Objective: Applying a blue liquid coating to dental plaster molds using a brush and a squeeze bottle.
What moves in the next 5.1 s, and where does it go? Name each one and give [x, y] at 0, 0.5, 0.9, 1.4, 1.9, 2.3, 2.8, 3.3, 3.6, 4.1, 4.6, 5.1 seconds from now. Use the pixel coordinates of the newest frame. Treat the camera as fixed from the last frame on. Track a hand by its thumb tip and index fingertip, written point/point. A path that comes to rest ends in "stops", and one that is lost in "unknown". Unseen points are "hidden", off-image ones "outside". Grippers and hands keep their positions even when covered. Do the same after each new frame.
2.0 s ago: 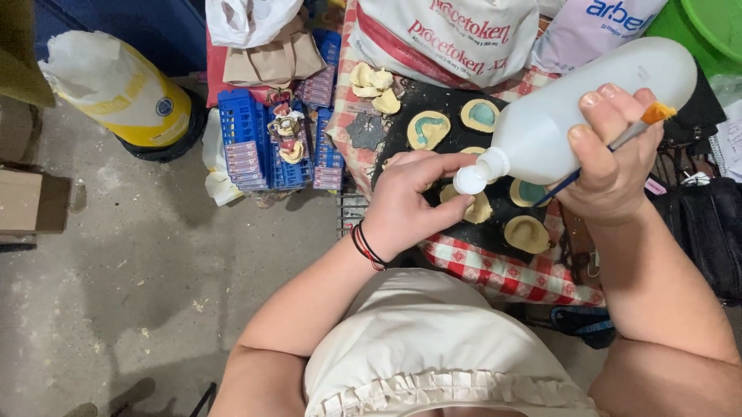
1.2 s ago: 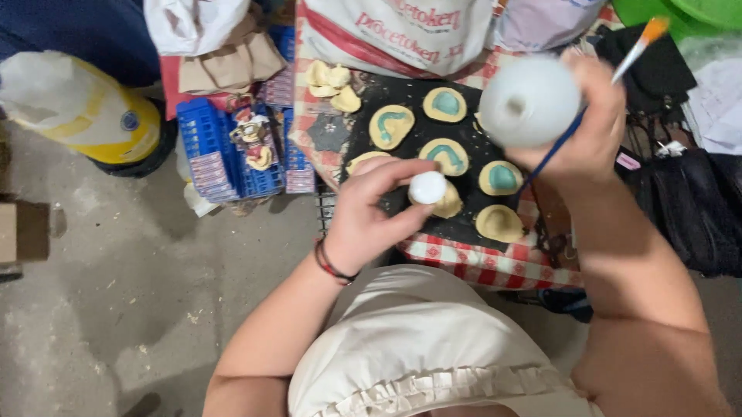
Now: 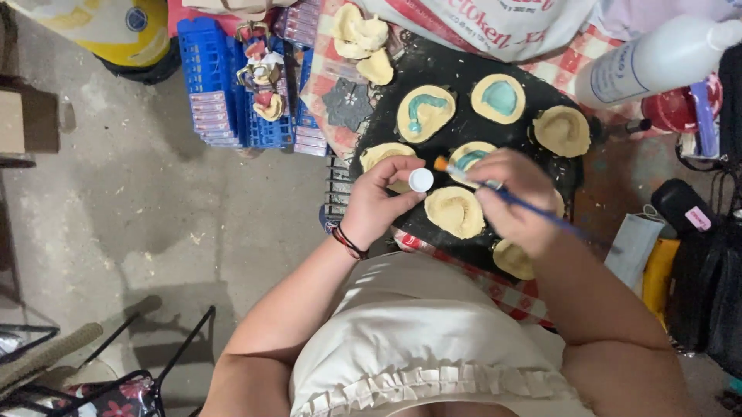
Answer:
small white bottle cap: [421, 180] [412, 171] [414, 180] [417, 189] [417, 190] [419, 191] [424, 196] [424, 198] [426, 199] [423, 200] [410, 181] [409, 190]
blue paintbrush with orange bristles: [516, 202] [476, 192] [458, 80] [449, 79] [458, 70] [477, 76] [455, 87] [465, 96] [483, 99] [489, 114] [474, 203] [425, 83]
left hand: [425, 194]/[420, 157] [419, 184]/[414, 157] [415, 194]/[415, 169] [420, 202]/[419, 178] [419, 204]/[419, 180] [421, 204]/[421, 182] [423, 209]/[425, 185] [424, 211]/[426, 188] [425, 214]/[426, 187] [423, 213]/[425, 187] [416, 195]/[407, 167] [412, 206]/[408, 180]
right hand: [475, 192]/[467, 178] [443, 186]/[429, 179] [439, 90]/[435, 91] [428, 92]/[418, 97] [443, 80]/[437, 86] [457, 88]/[453, 93] [435, 97]/[435, 105] [448, 105]/[444, 112] [466, 96]/[460, 103] [466, 109]/[462, 117] [437, 195]/[428, 195] [411, 89]/[413, 91]

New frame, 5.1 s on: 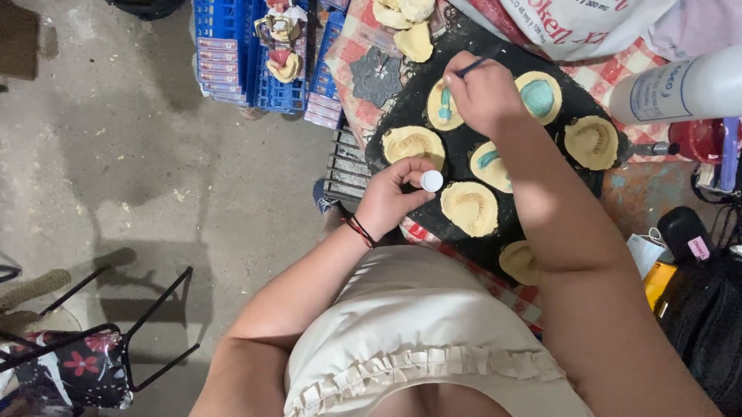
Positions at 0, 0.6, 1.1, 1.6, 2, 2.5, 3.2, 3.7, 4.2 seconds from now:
small white bottle cap: [431, 181] [434, 186] [435, 189] [438, 188] [444, 192] [451, 174] [503, 178] [500, 163] [493, 176]
blue paintbrush with orange bristles: [467, 70] [467, 83] [470, 69] [493, 64] [471, 73] [515, 119] [574, 227] [615, 125] [588, 86]
left hand: [432, 198]/[433, 171] [434, 203]/[436, 179] [436, 204]/[438, 181] [439, 205]/[441, 180] [443, 206]/[447, 181] [452, 189]/[455, 163] [503, 193]/[507, 166] [498, 177]/[504, 154] [490, 190]/[496, 170]
right hand: [452, 74]/[453, 76] [456, 90]/[455, 101] [459, 74]/[458, 78] [480, 64]/[481, 71] [452, 79]/[450, 81] [502, 108]/[498, 106] [537, 198]/[528, 193] [596, 112]/[581, 116] [562, 78]/[550, 86]

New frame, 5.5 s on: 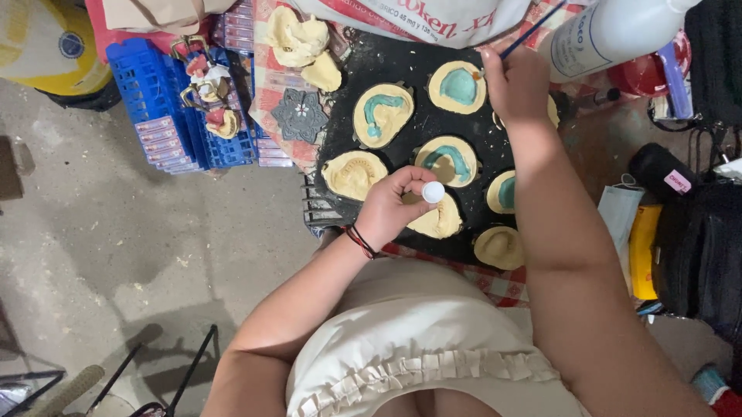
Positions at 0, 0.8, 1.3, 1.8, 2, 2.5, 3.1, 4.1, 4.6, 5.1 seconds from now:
small white bottle cap: [432, 192] [436, 188] [438, 167] [436, 166] [437, 165] [433, 178] [432, 188] [430, 192] [432, 196] [435, 197]
blue paintbrush with orange bristles: [518, 42] [520, 113] [519, 176] [496, 203] [505, 184] [501, 64] [490, 61] [490, 38] [519, 78] [523, 68]
left hand: [437, 204]/[435, 183] [440, 202]/[438, 182] [444, 181]/[438, 153] [440, 179]/[437, 152] [442, 180]/[439, 154] [435, 193]/[432, 171] [435, 203]/[434, 179] [433, 208]/[431, 184] [436, 209]/[434, 186] [438, 210]/[437, 189]
right hand: [485, 48]/[497, 80] [498, 92]/[489, 101] [478, 160]/[468, 166] [451, 183]/[444, 186] [464, 166]/[458, 175] [466, 73]/[466, 103] [456, 71]/[454, 99] [459, 41]/[460, 60] [490, 67]/[500, 93] [493, 71]/[504, 103]

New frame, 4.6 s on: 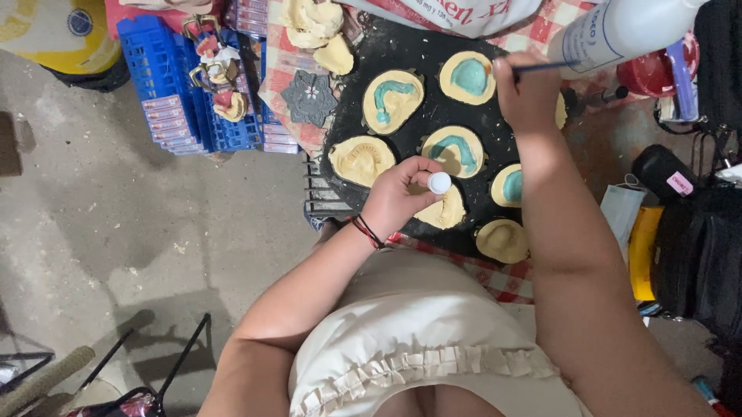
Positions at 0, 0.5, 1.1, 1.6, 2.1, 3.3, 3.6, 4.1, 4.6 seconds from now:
blue paintbrush with orange bristles: [530, 68] [535, 58] [533, 40] [531, 78] [514, 54] [529, 59] [525, 54] [499, 49] [476, 38]
right hand: [502, 56]/[511, 84] [505, 60]/[514, 93] [498, 42]/[498, 51] [499, 67]/[492, 82] [472, 52]/[468, 55] [499, 72]/[498, 77] [493, 60]/[493, 61] [476, 60]/[472, 63] [446, 51]/[449, 58]

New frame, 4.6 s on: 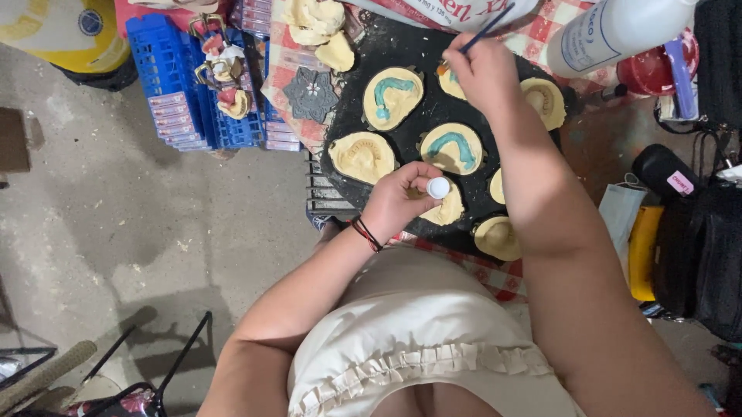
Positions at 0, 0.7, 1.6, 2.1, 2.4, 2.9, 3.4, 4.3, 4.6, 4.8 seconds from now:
translucent white plastic bottle: [619, 30] [619, 30] [619, 30] [624, 25] [655, 36] outside outside outside outside [731, 339]
small white bottle cap: [438, 188] [436, 190] [402, 251] [467, 236] [500, 242] [572, 322] [566, 376] [573, 364] [582, 365] [585, 351]
blue paintbrush with orange bristles: [477, 37] [507, 100] [654, 103] [637, 53] [683, 60] outside outside outside outside outside
left hand: [441, 203]/[440, 179] [441, 205]/[438, 184] [417, 263]/[398, 247] [472, 249]/[467, 228] [503, 255]/[503, 230] [573, 339]/[584, 304] [566, 391]/[583, 360] [561, 373]/[590, 351] [572, 373]/[600, 352] [576, 365]/[601, 340]
right hand: [447, 50]/[449, 57] [498, 77]/[492, 83] [626, 78]/[705, 47] [585, 43]/[688, 2] [598, 62]/[710, 12] [635, 274]/outside [686, 315]/outside [699, 306]/outside [627, 344]/outside [609, 325]/outside

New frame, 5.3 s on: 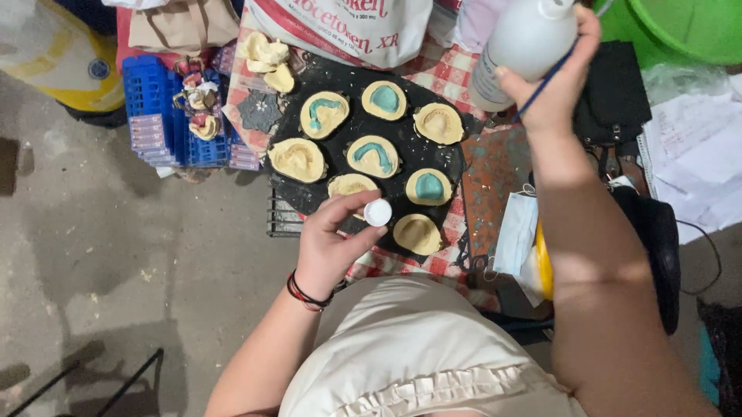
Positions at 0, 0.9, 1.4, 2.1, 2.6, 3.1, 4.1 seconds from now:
translucent white plastic bottle: [522, 49] [489, 61] stops
small white bottle cap: [378, 212] [402, 189] [412, 183] [414, 181] [422, 193] [420, 198] [425, 199]
blue paintbrush with orange bristles: [554, 70] [513, 144] [474, 205] [470, 110] [463, 95] [464, 91] [477, 106]
left hand: [383, 229]/[376, 198] [408, 203]/[399, 173] [418, 196]/[412, 170] [417, 193]/[415, 172] [423, 205]/[425, 183] [421, 209]/[423, 188] [426, 211]/[428, 190]
right hand: [503, 68]/[573, 13] [488, 132]/[474, 119] [435, 191]/[425, 188] [458, 108]/[453, 109] [439, 101]/[434, 105] [439, 95]/[436, 99] [462, 101]/[459, 103]

